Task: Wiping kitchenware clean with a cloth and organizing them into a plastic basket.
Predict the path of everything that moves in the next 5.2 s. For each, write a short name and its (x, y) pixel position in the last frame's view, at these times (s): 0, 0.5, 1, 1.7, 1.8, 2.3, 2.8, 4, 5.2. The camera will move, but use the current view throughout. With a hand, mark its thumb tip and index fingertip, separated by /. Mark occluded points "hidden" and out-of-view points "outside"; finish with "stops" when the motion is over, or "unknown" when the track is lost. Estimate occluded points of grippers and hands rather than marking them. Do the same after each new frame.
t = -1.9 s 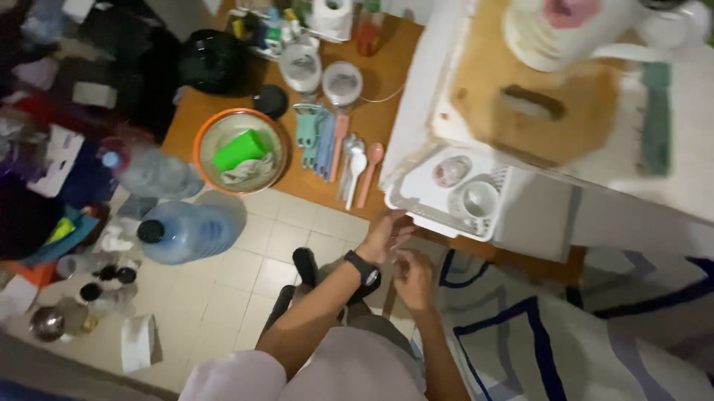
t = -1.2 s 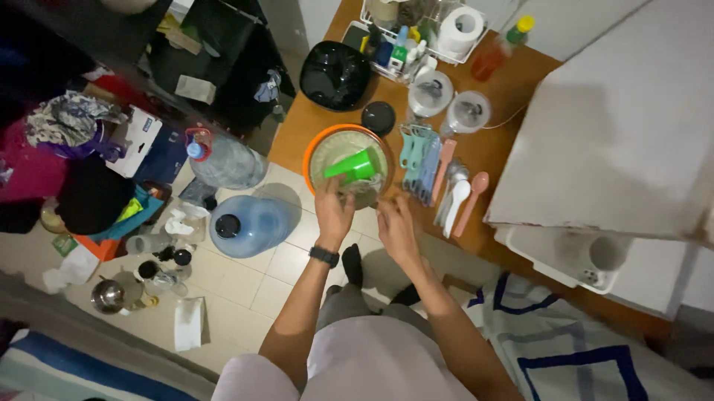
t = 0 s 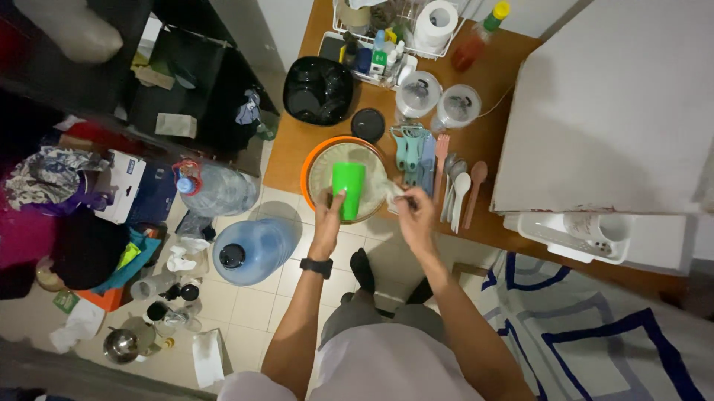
green plastic cup: (348, 187) (442, 243) (554, 270) (577, 288) (561, 270) (542, 256) (557, 269) (535, 270) (558, 282)
off-white wiping cloth: (389, 193) (476, 233) (579, 291) (612, 289) (592, 302) (587, 304) (616, 294) (619, 267) (629, 271)
left hand: (342, 190)/(338, 185) (434, 236)/(441, 242) (529, 262)/(543, 277) (572, 259)/(578, 276) (558, 253)/(566, 272) (529, 229)/(548, 248) (566, 254)/(565, 258) (525, 263)/(505, 244) (570, 257)/(541, 242)
right hand: (396, 200)/(398, 198) (459, 251)/(464, 251) (544, 304)/(544, 305) (588, 298)/(587, 285) (571, 316)/(568, 303) (569, 315)/(561, 309) (585, 302)/(586, 284) (615, 269)/(596, 251) (625, 271)/(601, 251)

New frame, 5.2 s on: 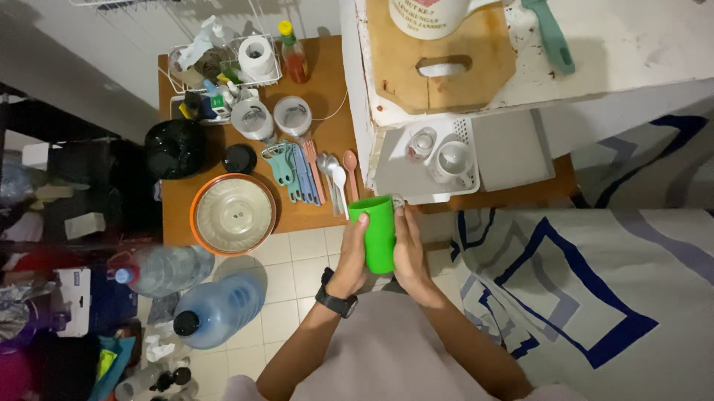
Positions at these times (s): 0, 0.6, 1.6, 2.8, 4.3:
green plastic cup: (376, 234) (374, 234) (368, 239) (366, 229) (360, 221)
off-white wiping cloth: (398, 203) (398, 210) (407, 216) hidden (387, 247)
left hand: (365, 210)/(365, 205) (352, 198)/(367, 200) (371, 214)/(373, 220) (352, 209)/(353, 208) (338, 210)/(339, 194)
right hand: (396, 204)/(400, 193) (393, 218)/(388, 205) (420, 223)/(413, 212) (383, 276)/(361, 248) (377, 263)/(380, 218)

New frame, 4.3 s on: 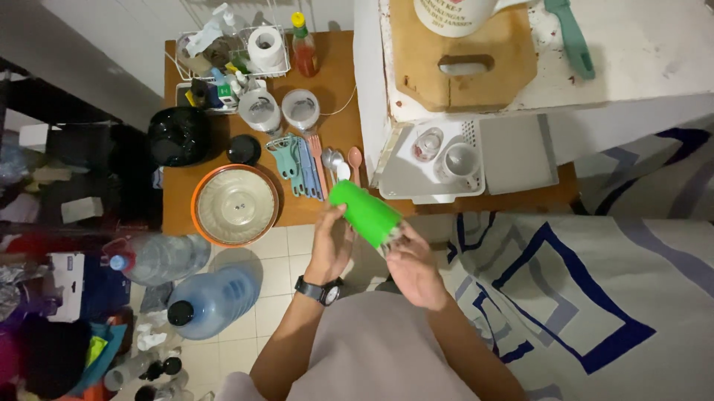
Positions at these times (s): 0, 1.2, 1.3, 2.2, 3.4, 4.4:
green plastic cup: (365, 214) (351, 226) (360, 230) (354, 230) (357, 234) (322, 268)
off-white wiping cloth: (392, 239) (372, 239) (374, 230) (372, 239) (387, 221) (324, 228)
left hand: (343, 202)/(343, 185) (346, 204)/(350, 197) (357, 207)/(362, 199) (335, 200)/(347, 205) (334, 205)/(349, 214) (295, 237)/(315, 246)
right hand: (382, 255)/(386, 210) (370, 258)/(372, 230) (372, 247)/(376, 232) (373, 256)/(366, 241) (384, 239)/(368, 232) (322, 243)/(335, 256)

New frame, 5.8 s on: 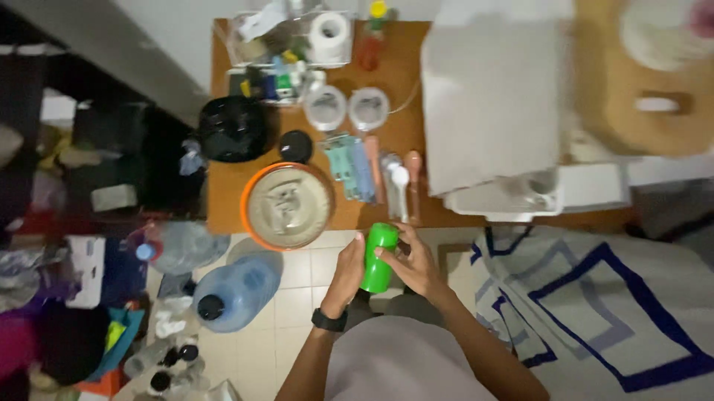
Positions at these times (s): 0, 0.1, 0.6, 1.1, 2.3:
green plastic cup: (379, 257) (408, 253) (537, 204) (551, 169) (526, 170)
white plastic basket: (504, 198) (504, 198) (518, 185) (515, 191) (534, 190)
left hand: (358, 233)/(379, 246) (383, 226)/(393, 229) (472, 197)/(464, 209) (473, 218)/(467, 218) (465, 222)/(466, 219)
right hand: (374, 252)/(390, 224) (406, 252)/(423, 221) (529, 214)/(572, 192) (538, 180)/(581, 155) (518, 240)/(531, 217)

